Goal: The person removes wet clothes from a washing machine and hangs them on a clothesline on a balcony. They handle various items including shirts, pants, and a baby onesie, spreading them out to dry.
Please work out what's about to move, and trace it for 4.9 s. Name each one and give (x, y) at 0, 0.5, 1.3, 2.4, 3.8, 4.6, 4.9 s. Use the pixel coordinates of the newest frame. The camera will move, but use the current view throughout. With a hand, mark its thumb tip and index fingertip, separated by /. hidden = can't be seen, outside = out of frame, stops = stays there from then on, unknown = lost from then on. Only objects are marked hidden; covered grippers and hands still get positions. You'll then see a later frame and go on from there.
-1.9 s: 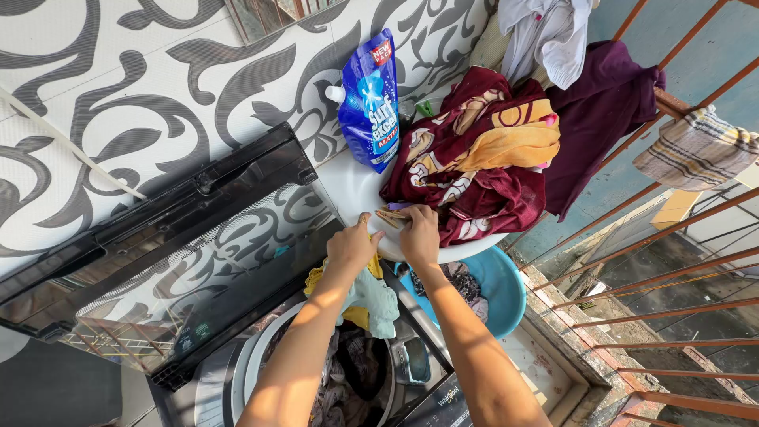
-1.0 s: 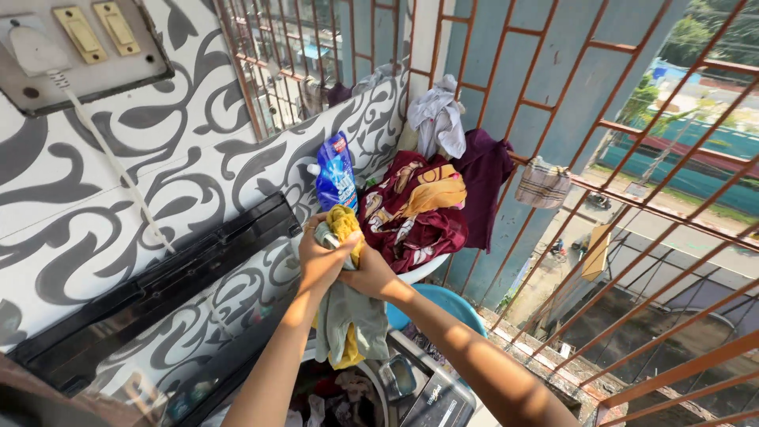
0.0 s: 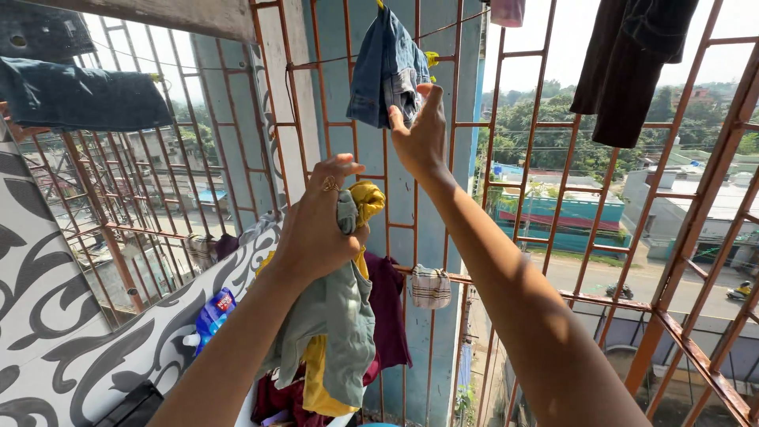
pale green garment: (332, 314) (343, 255) (359, 188) (356, 231) (324, 199) (340, 181) (325, 178)
yellow eyelet garment: (332, 332) (320, 272) (293, 150) (283, 205) (342, 237) (346, 209) (339, 204)
small blue denim shorts: (389, 71) (381, 76) (410, 81) (409, 79) (415, 74) (396, 108) (399, 102)
left hand: (362, 228)/(357, 167) (354, 188)/(402, 135) (375, 85)/(420, 40) (351, 114)/(387, 55) (338, 99)/(368, 32) (347, 106)/(357, 56) (328, 94)/(345, 54)
right hand: (396, 109)/(420, 82) (415, 88)/(428, 87) (419, 136)/(430, 117) (448, 107)/(437, 104) outside/(341, 43) (418, 59)/(426, 58) (462, 79)/(466, 85)

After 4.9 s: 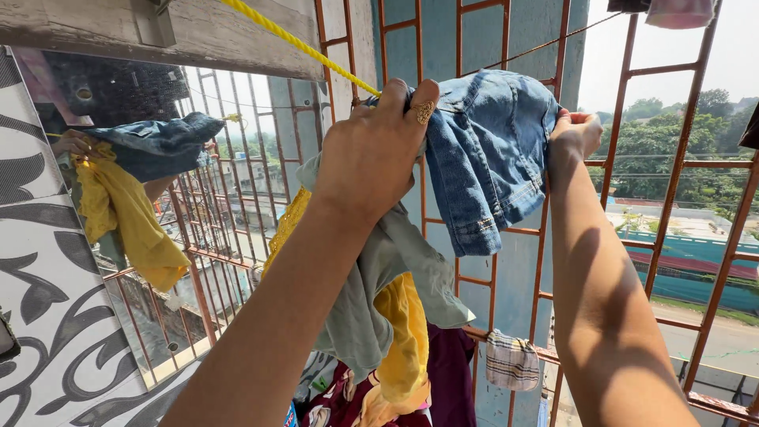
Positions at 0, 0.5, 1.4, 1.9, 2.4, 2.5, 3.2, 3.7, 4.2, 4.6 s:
pale green garment: (379, 273) (388, 276) (278, 363) outside hidden hidden hidden hidden outside outside
yellow eyelet garment: (397, 320) (408, 324) outside outside hidden hidden hidden outside outside outside
small blue denim shorts: (486, 148) (481, 146) (487, 117) hidden hidden hidden hidden hidden hidden hidden
left hand: (391, 143)/(417, 92) (403, 119)/(424, 60) (282, 267)/(261, 217) (126, 417)/(88, 391) unknown
right hand: (563, 111)/(569, 118) (462, 77)/(465, 90) (451, 180)/(491, 132) outside unknown

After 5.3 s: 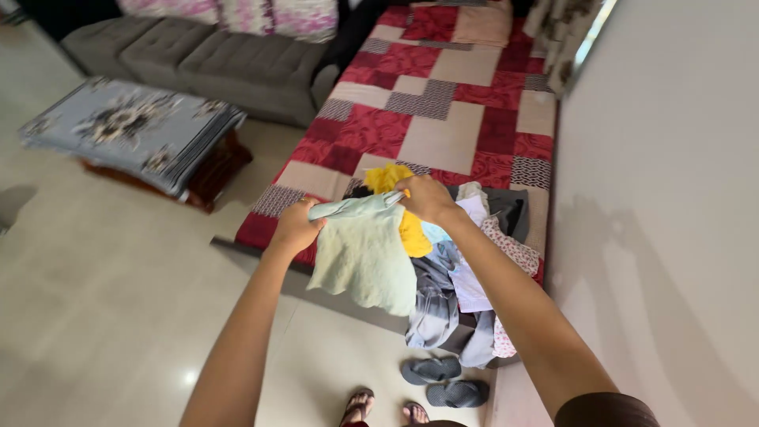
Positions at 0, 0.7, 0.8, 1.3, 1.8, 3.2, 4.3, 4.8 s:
pale green garment: (362, 249) (411, 233) (411, 233) (411, 233) hidden hidden hidden hidden
yellow eyelet garment: (403, 213) (486, 237) (486, 237) (486, 237) (486, 237) hidden hidden hidden
left hand: (326, 218)/(319, 203) (379, 169)/(381, 166) (402, 171)/(400, 172) (648, 358)/(613, 341) outside unknown
right hand: (400, 202)/(396, 194) (469, 176)/(471, 173) (487, 180)/(489, 181) (736, 359)/(719, 360) unknown

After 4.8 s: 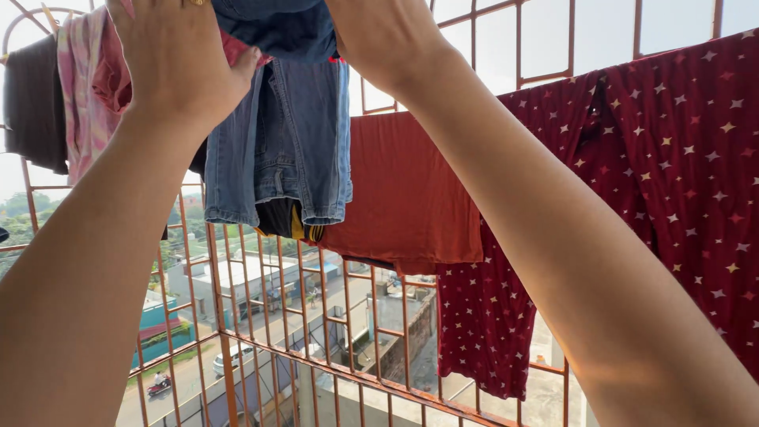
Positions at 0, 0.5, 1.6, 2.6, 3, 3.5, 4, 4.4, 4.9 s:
navy elastic-waist pants: (279, 26) (364, 28) (318, 229) (377, 310) (328, 289) (361, 300) (270, 332) (306, 279) (363, 275)
pink polka-dot onesie: (119, 71) (119, 71) (169, 37) (271, 305) (196, 295) (235, 285) (194, 337) (243, 278) (301, 272)
left hand: (250, 52)/outside (369, 37)/(323, 2) (232, 103)/(254, 104) (255, 223)/(235, 176) (134, 202)/(137, 196) (170, 196)/(181, 204) (248, 240)/(252, 231) (248, 193)/(248, 191) (285, 202)/(243, 150)
right hand: (348, 14)/(343, 9) (446, 28)/(449, 11) (268, 82)/(302, 80) (275, 215)/(278, 213) (314, 177)/(298, 174) (305, 162)/(312, 168) (230, 176)/(250, 181) (230, 235)/(243, 159) (303, 207)/(299, 175)

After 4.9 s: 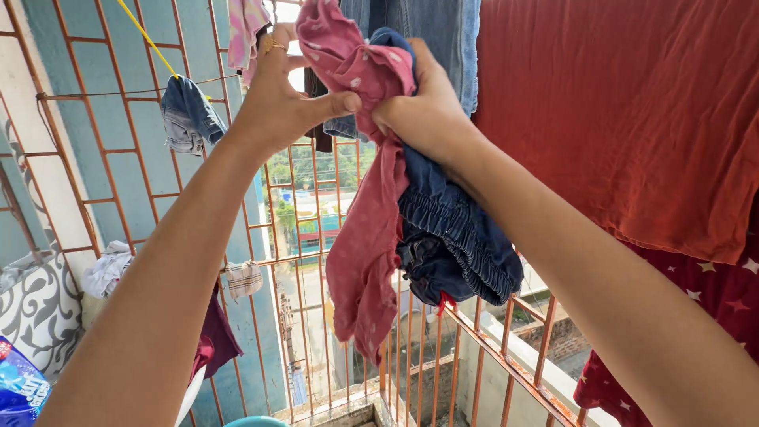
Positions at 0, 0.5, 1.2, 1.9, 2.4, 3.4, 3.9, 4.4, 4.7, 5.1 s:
navy elastic-waist pants: (451, 225) (458, 204) (401, 108) (364, 41) (360, 63) (362, 62) (318, 149) (282, 220) (251, 296) (230, 365)
pink polka-dot onesie: (365, 202) (397, 179) (379, 139) (353, 103) (353, 105) (351, 107) (295, 173) (245, 232) (216, 322) (198, 393)
pink tie-dye garment: (245, 30) (245, 30) (259, 16) (281, 26) (283, 23) (273, 21) hidden hidden hidden hidden
orange clothespin: hidden hidden hidden hidden outside hidden hidden (172, 205) (143, 310) (110, 411)
left hand: (356, 104)/(313, 32) (282, 47)/(237, 32) outside outside outside outside unknown
right hand: (379, 114)/(382, 66) (387, 118)/(386, 43) (317, 13)/outside outside (305, 24)/(290, 6) (297, 19)/(289, 3) unknown

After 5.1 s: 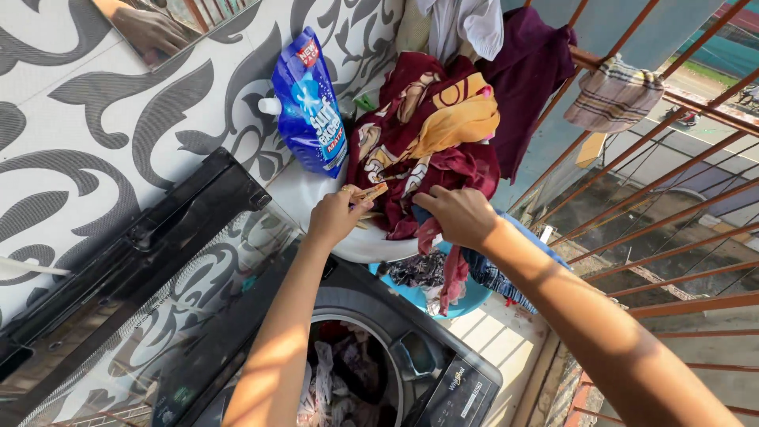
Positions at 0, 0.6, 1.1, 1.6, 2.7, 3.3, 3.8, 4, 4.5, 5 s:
navy elastic-waist pants: (504, 267) (445, 289) (443, 295) (450, 291) outside hidden hidden hidden hidden hidden
pink polka-dot onesie: (448, 263) (404, 267) (403, 267) (408, 266) outside hidden hidden hidden hidden hidden
orange clothespin: (370, 192) (358, 193) (362, 197) (368, 211) hidden hidden hidden hidden hidden hidden
left hand: (372, 202)/(361, 196) (356, 204)/(347, 191) (358, 205)/(352, 183) (353, 212)/(358, 200) outside unknown
right hand: (441, 227)/(416, 198) (412, 249)/(394, 217) stops

